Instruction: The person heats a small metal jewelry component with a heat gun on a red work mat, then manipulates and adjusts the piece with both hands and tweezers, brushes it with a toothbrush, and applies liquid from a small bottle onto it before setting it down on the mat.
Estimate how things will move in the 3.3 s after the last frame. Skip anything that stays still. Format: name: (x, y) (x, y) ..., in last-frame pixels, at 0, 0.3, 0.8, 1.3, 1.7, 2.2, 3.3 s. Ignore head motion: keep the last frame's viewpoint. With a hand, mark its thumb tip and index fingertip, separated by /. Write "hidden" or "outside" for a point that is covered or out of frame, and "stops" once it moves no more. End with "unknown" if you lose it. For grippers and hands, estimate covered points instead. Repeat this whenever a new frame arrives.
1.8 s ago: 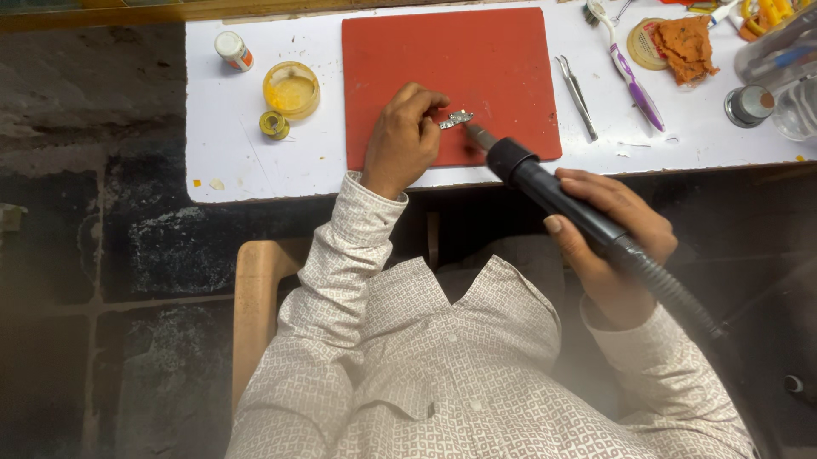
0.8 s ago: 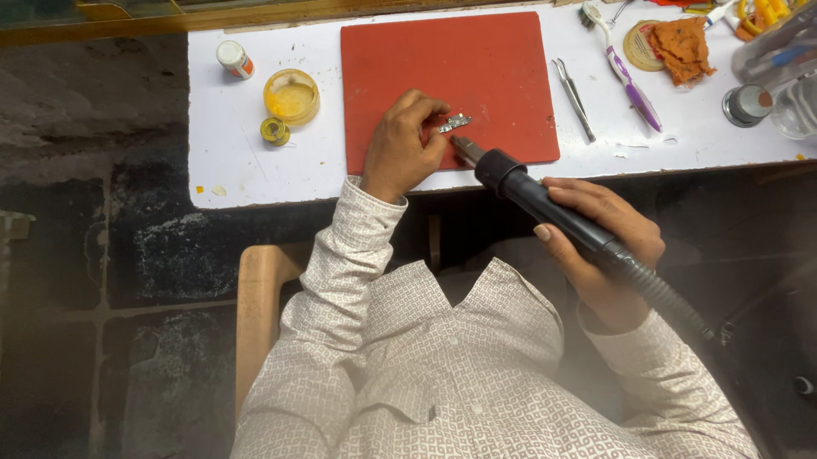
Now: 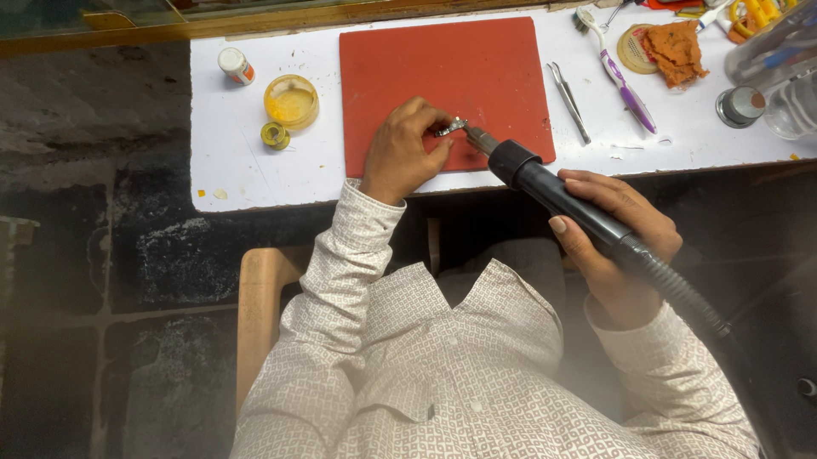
black heat gun: (557, 196) (574, 191) (554, 198) (536, 207) stops
left hand: (448, 140)/(446, 126) (446, 129)/(448, 122) (436, 117)/(442, 113) (422, 114)/(437, 104) (418, 116)/(436, 104) (417, 117)/(436, 105) (414, 123)/(436, 105)
right hand: (554, 218)/(570, 182) (570, 215)/(586, 176) (551, 219)/(567, 182) (533, 227)/(547, 191) (535, 224)/(551, 189) (528, 233)/(540, 193) (536, 228)/(550, 190)

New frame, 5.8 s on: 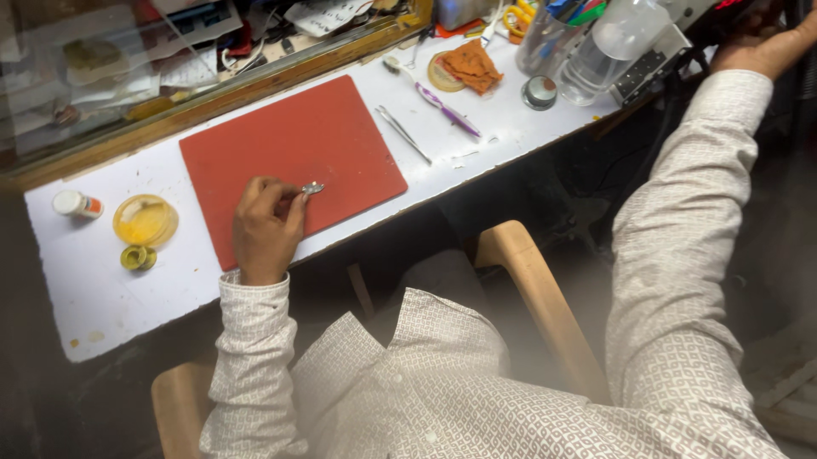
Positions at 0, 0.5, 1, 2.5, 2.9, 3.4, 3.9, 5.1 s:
small metallic circuit board: (311, 189) (296, 196) (284, 201) (265, 171) (264, 179) (268, 182) (280, 179) (290, 174)
orange cloth: (472, 65) (472, 65) (472, 65) (472, 65) (472, 65) (472, 65) (472, 65) (456, 58)
left hand: (304, 195)/(295, 194) (287, 201)/(279, 201) (271, 207)/(261, 206) (253, 190)/(240, 190) (255, 190)/(249, 180) (256, 188)/(254, 184) (269, 185)/(266, 181) (276, 180)/(276, 174)

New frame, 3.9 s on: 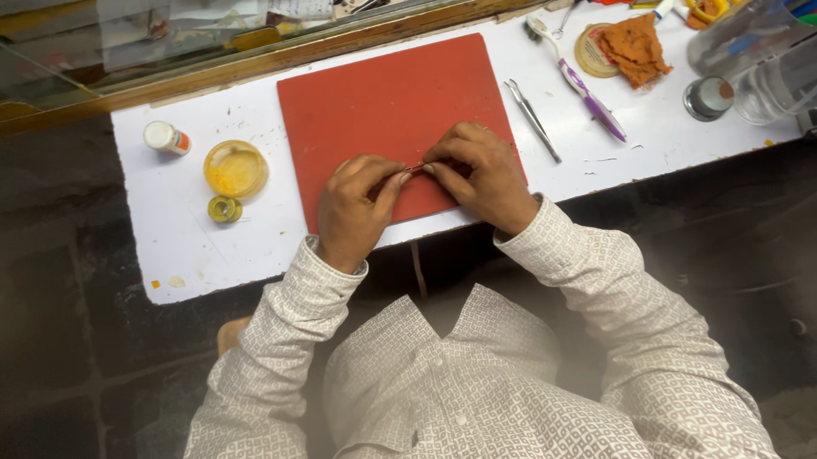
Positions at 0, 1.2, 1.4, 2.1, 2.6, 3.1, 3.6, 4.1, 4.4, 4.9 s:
small metallic circuit board: (416, 168) (430, 166) (432, 164) (424, 167) (418, 167) (423, 165) stops
orange cloth: (633, 48) (633, 43) (609, 45) (668, 47) (652, 32) stops
round tan lid with pink label: (600, 50) (600, 50) (600, 50) (600, 50) (600, 50) (583, 53) (593, 66) (696, 33) (602, 62) (595, 61)
right hand: (432, 166)/(432, 160) (623, 89)/(652, 54) (618, 83)/(633, 60) (783, 22)/(808, 28) (771, 54)/(770, 38) (590, 76)/(583, 46) (588, 80)/(606, 37) (718, 30)/(721, 12) (593, 75)/(621, 34) (628, 50)/(635, 36)

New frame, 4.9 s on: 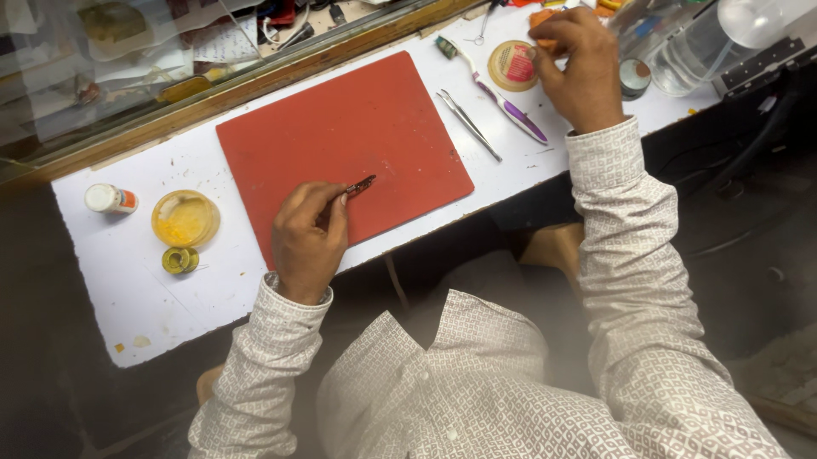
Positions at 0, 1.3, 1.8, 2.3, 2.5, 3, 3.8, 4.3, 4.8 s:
small metallic circuit board: (360, 187) (339, 52) (288, 48) (289, 51) (290, 53) (288, 66) (291, 50) (295, 54) (298, 56)
left hand: (341, 195)/(342, 188) (321, 54)/(318, 45) (272, 38)/(280, 21) (278, 44)/(296, 28) (281, 46)/(298, 31) (284, 48)/(299, 33) (306, 75)/(298, 19) (320, 86)/(303, 21) (323, 88)/(305, 24)
right hand: (533, 51)/(536, 37) outside (297, 46)/(284, 24) (312, 40)/(293, 18) (310, 39)/(298, 11) (306, 40)/(291, 13) (300, 33)/(295, 21) (305, 36)/(301, 26) (311, 32)/(306, 22)

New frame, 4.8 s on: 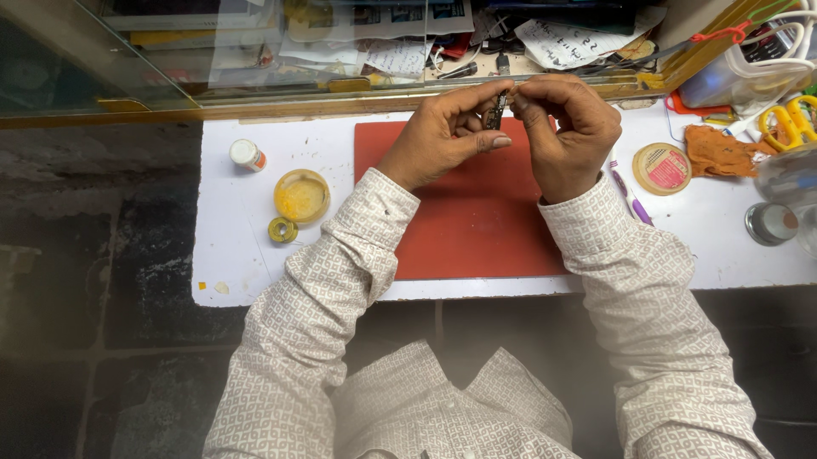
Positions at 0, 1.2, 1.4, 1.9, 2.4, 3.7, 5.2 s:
left hand: (502, 143)/(511, 83) (506, 144)/(512, 80) (505, 145)/(512, 81) (502, 144)/(512, 81) (502, 146)/(511, 83) outside (463, 113)/(475, 102)

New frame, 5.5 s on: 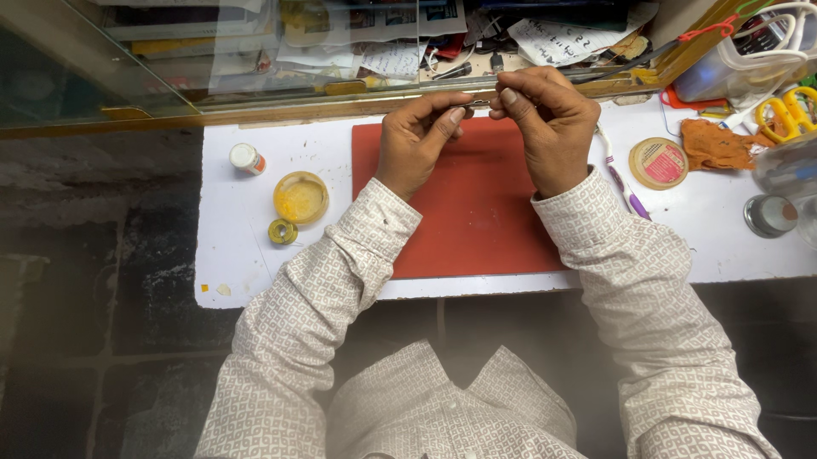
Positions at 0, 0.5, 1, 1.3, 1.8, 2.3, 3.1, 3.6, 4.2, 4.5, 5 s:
right hand: (504, 93)/(502, 76) (505, 96)/(506, 87) (501, 103)/(502, 97) (504, 102)/(502, 95) (500, 97)/(500, 88) (500, 108)/(496, 100) stops

